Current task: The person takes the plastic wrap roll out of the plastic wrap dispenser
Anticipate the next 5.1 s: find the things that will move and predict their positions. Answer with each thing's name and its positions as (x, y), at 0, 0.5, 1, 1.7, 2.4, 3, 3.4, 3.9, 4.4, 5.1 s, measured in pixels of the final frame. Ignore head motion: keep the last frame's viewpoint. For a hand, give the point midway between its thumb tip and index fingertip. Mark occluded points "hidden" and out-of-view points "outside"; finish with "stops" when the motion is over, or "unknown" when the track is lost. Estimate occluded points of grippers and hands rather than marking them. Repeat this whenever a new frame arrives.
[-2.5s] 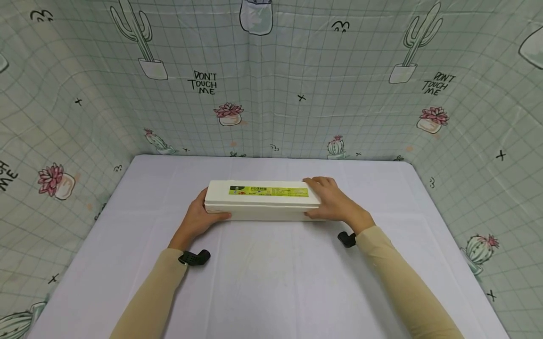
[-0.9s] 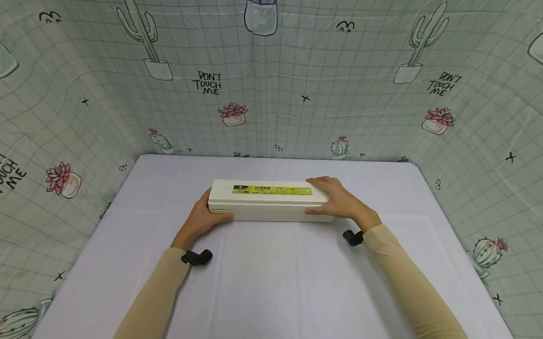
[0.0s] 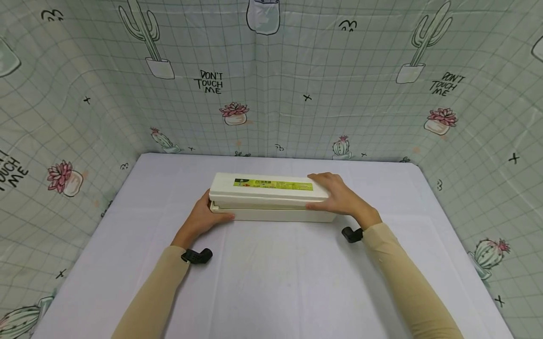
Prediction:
white dispenser lid with yellow-green label: (274, 186) (277, 182) (284, 177) (299, 174) (321, 171) (342, 168) (351, 171) (360, 175) (372, 175) (381, 183)
right hand: (308, 191) (312, 187) (319, 184) (333, 181) (353, 181) (373, 181) (381, 183) (390, 189) (400, 192) (411, 202)

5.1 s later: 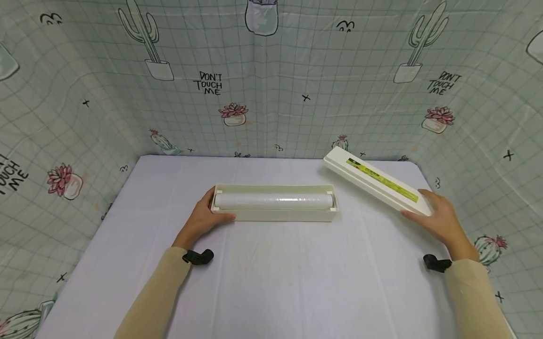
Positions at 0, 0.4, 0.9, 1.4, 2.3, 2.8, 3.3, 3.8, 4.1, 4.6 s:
white dispenser lid with yellow-green label: (380, 182) (388, 186) (395, 191) (399, 193) (408, 195) stops
right hand: (410, 200) (416, 205) (424, 210) (429, 214) (436, 217) (435, 218) (431, 215) (412, 198) (393, 188) (360, 186)

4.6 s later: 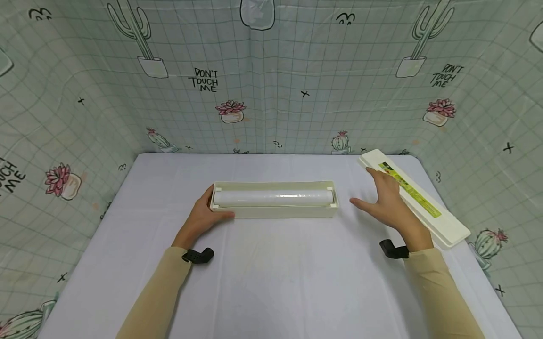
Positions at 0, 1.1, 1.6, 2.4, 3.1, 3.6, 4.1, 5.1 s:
right hand: (360, 183) (324, 183) (318, 186) (316, 187) (316, 186) (315, 188) (315, 189) (312, 194)

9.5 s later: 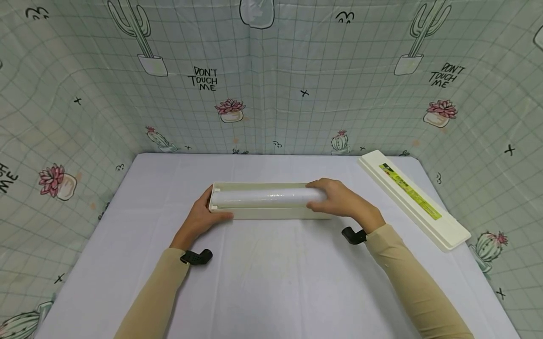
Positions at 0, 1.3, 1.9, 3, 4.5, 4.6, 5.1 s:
plastic wrap roll: (271, 197) (274, 197) (277, 198) (284, 192) (291, 187) (291, 186) (296, 182)
right hand: (309, 196) (311, 198) (314, 198) (322, 197) (326, 194) (327, 193) (333, 191)

